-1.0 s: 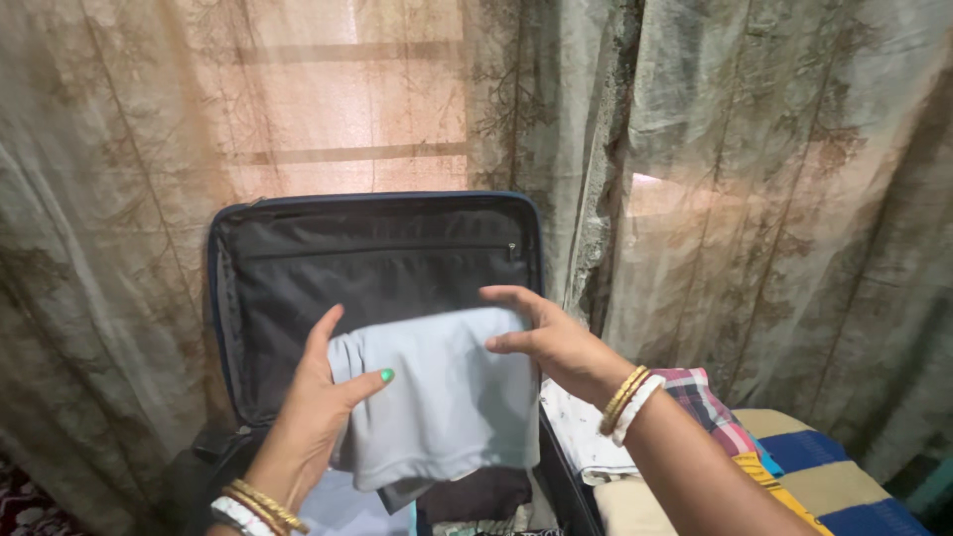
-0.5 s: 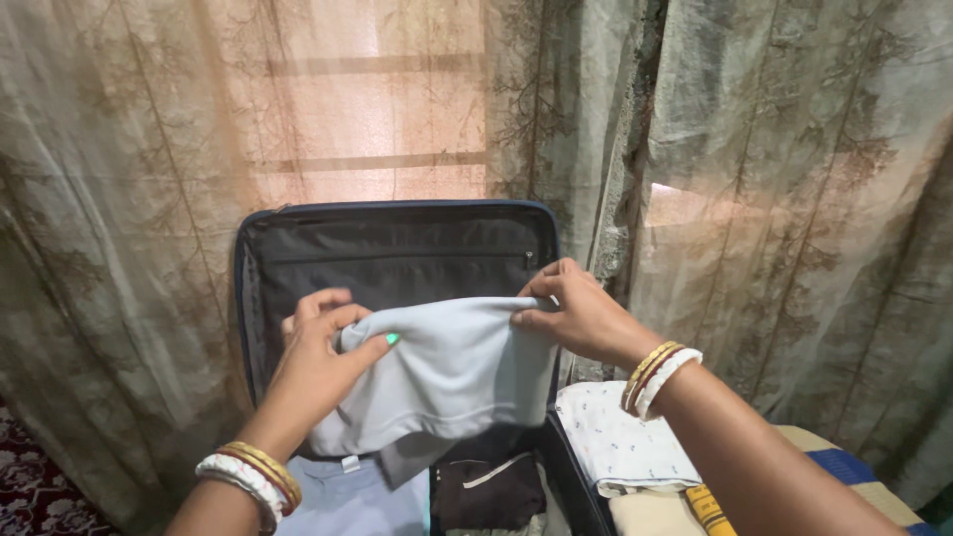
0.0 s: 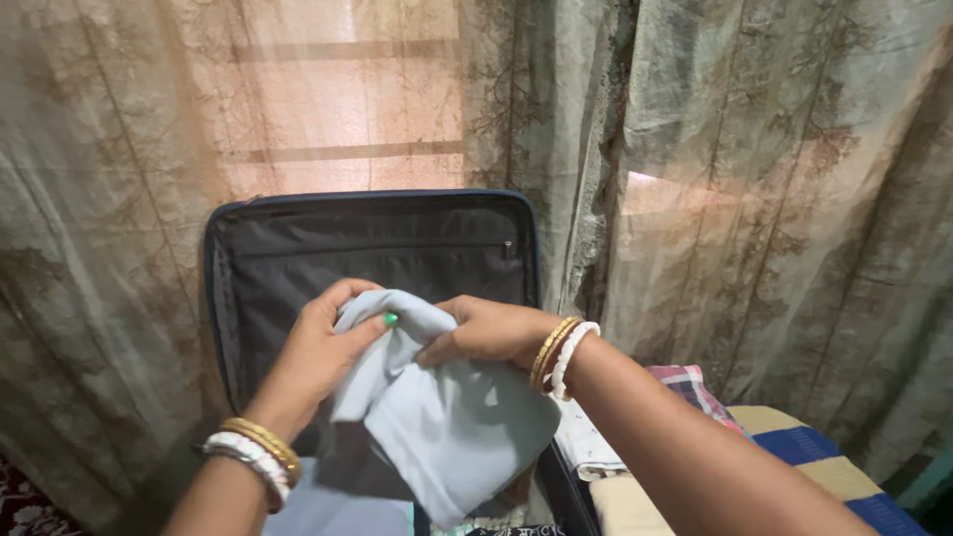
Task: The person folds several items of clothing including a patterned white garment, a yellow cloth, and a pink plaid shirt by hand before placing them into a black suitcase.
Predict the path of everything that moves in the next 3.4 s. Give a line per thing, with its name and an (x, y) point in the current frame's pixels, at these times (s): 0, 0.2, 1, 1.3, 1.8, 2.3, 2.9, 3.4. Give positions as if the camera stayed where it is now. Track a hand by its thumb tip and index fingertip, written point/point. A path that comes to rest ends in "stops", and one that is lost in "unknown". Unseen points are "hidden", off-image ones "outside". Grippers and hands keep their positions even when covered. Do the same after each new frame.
light blue garment: (444, 408) (462, 387) (438, 352) (413, 314) (381, 323) (349, 320) (518, 366) (678, 401)
left hand: (389, 323)/(389, 301) (373, 329)/(369, 318) (366, 311)/(386, 324) (402, 313)/(412, 327) (359, 292)/(387, 302) (300, 288)/(333, 275) (464, 321)/(476, 320) (651, 390)/(636, 358)
right hand: (420, 365)/(409, 355) (437, 336)/(426, 325) (492, 321)/(501, 289) (422, 329)/(434, 256) (393, 353)/(363, 283) (377, 383)/(391, 330) (540, 360)/(529, 348) (707, 388)/(699, 376)

